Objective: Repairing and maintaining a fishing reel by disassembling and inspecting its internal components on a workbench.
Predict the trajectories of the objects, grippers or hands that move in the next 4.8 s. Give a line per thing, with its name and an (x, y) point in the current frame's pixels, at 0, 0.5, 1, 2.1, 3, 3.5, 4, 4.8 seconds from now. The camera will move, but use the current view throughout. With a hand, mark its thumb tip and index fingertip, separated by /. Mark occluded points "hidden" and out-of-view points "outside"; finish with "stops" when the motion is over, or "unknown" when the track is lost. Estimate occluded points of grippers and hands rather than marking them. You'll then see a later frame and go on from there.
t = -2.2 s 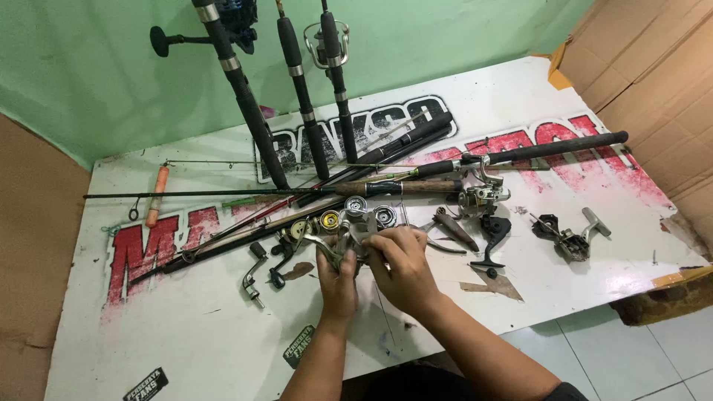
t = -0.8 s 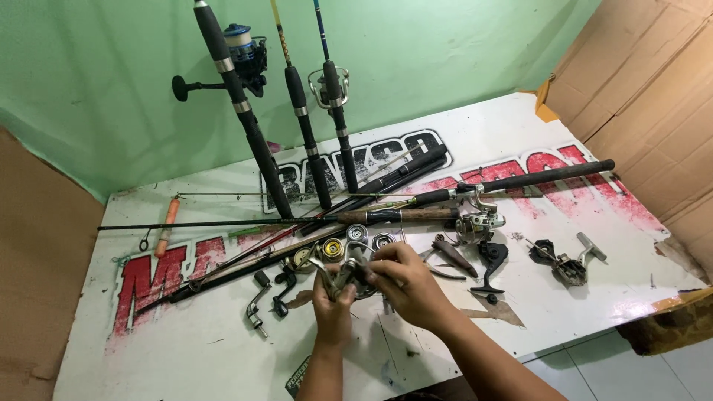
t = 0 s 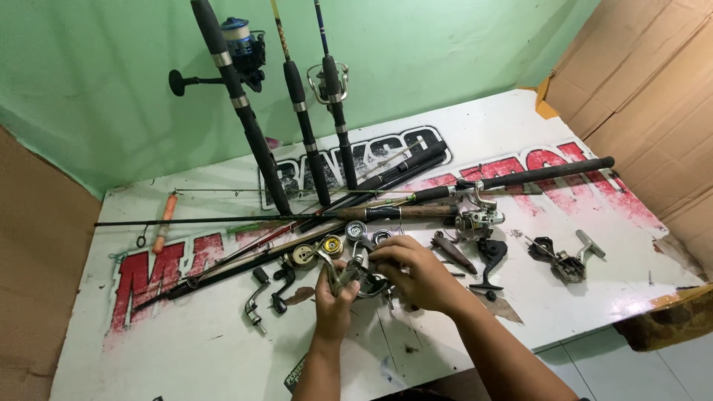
silver spinning reel body: (354, 276) (355, 278) (354, 278) (356, 280) (352, 272) (353, 271) (349, 269) (354, 259)
gray piece of sandpaper: (379, 265) (384, 265) (387, 266) (391, 272) (399, 257) (378, 253) (369, 251) (383, 261)
left hand: (353, 286)/(347, 269) (357, 289)/(348, 271) (360, 286)/(347, 270) (363, 292)/(354, 275) (342, 267)/(346, 259) (347, 274)/(353, 261) (337, 275)/(341, 262) (343, 268)/(349, 250)
right hand: (378, 272)/(371, 259) (373, 274)/(372, 271) (375, 267)/(375, 267) (377, 281)/(377, 275) (388, 267)/(384, 246) (364, 276)/(360, 274) (361, 278)/(357, 267) (376, 265)/(374, 256)

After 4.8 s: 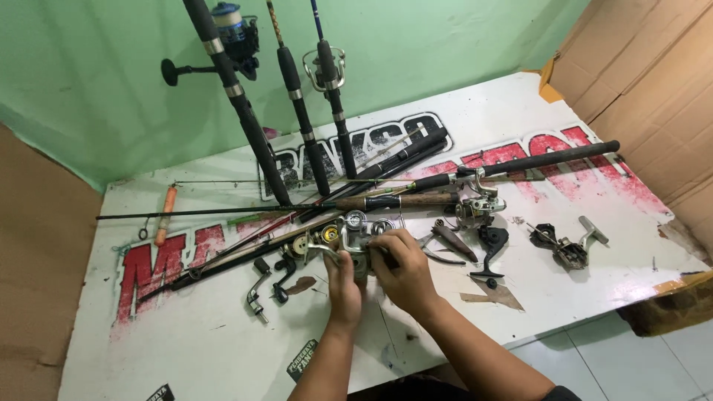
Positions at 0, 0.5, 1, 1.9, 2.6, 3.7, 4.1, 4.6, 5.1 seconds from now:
silver spinning reel body: (353, 247) (351, 236) (352, 236) (358, 234) (372, 233) (346, 222) (335, 235) (332, 260) (359, 269)
gray piece of sandpaper: (381, 250) (381, 234) (381, 251) (391, 252) (396, 274) (404, 246) (412, 256) (422, 268) (431, 279)
silver crank handle with gray knob: (382, 281) (382, 281) (382, 281) (382, 281) (382, 281) (382, 281) (382, 281) (367, 261) (398, 229)
left hand: (342, 256)/(348, 238) (337, 228)/(347, 213) (338, 228)/(350, 215) (339, 249)/(346, 222) (364, 251)/(365, 235) (329, 242)/(320, 218) (314, 257)/(303, 239) (320, 276)/(303, 260) (342, 286)/(330, 266)
right hand: (374, 253)/(373, 244) (369, 241)/(372, 235) (368, 249)/(373, 240) (374, 247)/(375, 238) (371, 252)/(374, 240) (402, 239)/(402, 223) (371, 284)/(374, 275) (372, 277)/(383, 269) (409, 235)/(414, 233)

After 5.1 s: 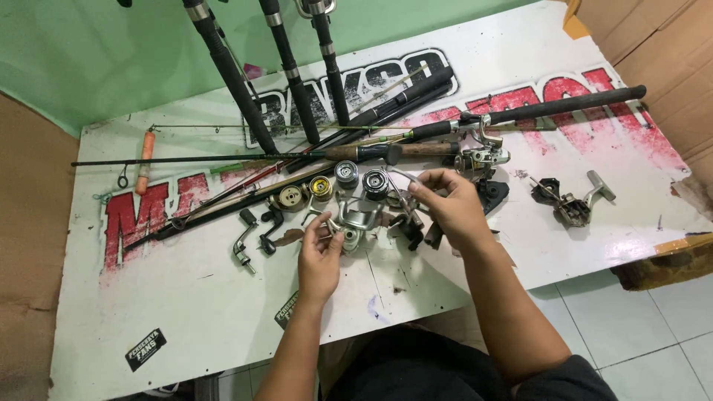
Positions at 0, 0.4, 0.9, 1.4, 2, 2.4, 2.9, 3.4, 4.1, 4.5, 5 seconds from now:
silver spinning reel body: (355, 223) (352, 247) stops
gray piece of sandpaper: (435, 232) (410, 233) (404, 223) (368, 215) (373, 212) (373, 212) (370, 219) (370, 223) (379, 230) (382, 249) (383, 233)
silver crank handle with gray knob: (403, 178) (385, 183) (343, 188) (333, 208) (334, 208) (334, 207) (329, 210) (332, 209) (339, 209) (353, 219) (357, 220)
left hand: (340, 235)/(327, 215) (332, 238)/(331, 219) (334, 185)/(336, 181) (349, 203)/(343, 199) (350, 208)/(350, 199) (348, 206)/(350, 198) (343, 208)/(346, 200) (345, 204)/(344, 199) (350, 206)/(345, 199) (357, 219)/(355, 215) (358, 239)/(360, 216)
right hand: (414, 184)/(420, 182) (395, 195)/(401, 190) (412, 198)/(411, 167) (360, 216)/(354, 200) (364, 210)/(362, 198) (362, 216)/(361, 204) (361, 219)/(357, 209) (358, 225)/(359, 212) (365, 238)/(362, 225) (373, 241)/(367, 231) (369, 238)/(368, 224)

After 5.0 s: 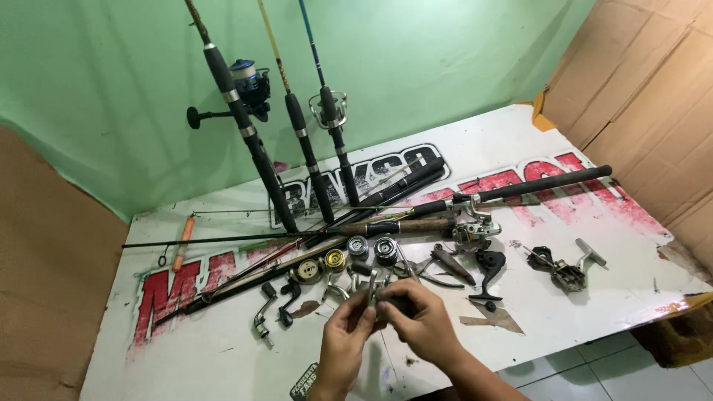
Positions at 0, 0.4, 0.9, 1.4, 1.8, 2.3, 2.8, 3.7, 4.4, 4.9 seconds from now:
gray piece of sandpaper: (394, 305) (381, 311) (377, 296) (382, 288) (384, 282) (385, 284) (386, 284) (387, 294) (387, 278) (385, 301)
silver crank handle with gray knob: (371, 286) (357, 297) (352, 304) (347, 301) (354, 305) (355, 301) stops
left hand: (372, 313)/(374, 293) (364, 321)/(366, 307) (366, 323)/(356, 308) (365, 313)/(365, 302) (366, 312)/(365, 306) (365, 306)/(366, 298) (364, 305)/(367, 299) (368, 306)/(365, 298) (361, 304)/(363, 295) (360, 304)/(364, 299)
right hand: (382, 310)/(381, 297) (376, 323)/(369, 312) (377, 325)/(370, 316) (373, 319)/(370, 311) (384, 304)/(379, 294) (380, 300)/(379, 290) (381, 302)/(378, 295) (382, 299)/(381, 290) stops

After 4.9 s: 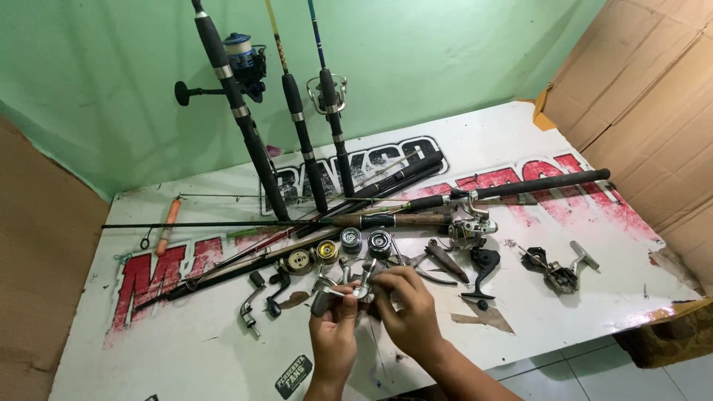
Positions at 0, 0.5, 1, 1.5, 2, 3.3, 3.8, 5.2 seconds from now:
gray piece of sandpaper: (378, 296) (375, 302) (373, 306) (379, 296) (378, 302) (383, 311) (385, 295) (376, 278)
silver crank handle with gray knob: (343, 294) (345, 295) (353, 292) (369, 290) (359, 296) (373, 289) (370, 287) (363, 287)
left hand: (351, 299)/(355, 293) (351, 299)/(357, 294) (366, 300)/(362, 290) (372, 304)/(371, 290) (361, 304)/(360, 296) (365, 298)/(369, 294) (368, 297)/(367, 285) (362, 294)/(360, 288)
right hand: (375, 292)/(375, 281) (374, 294)/(373, 284) (370, 306)/(368, 289) (378, 294)/(373, 279) (379, 293)/(378, 287) (384, 288)/(385, 276) (383, 287)/(380, 276) (376, 281)/(372, 275)

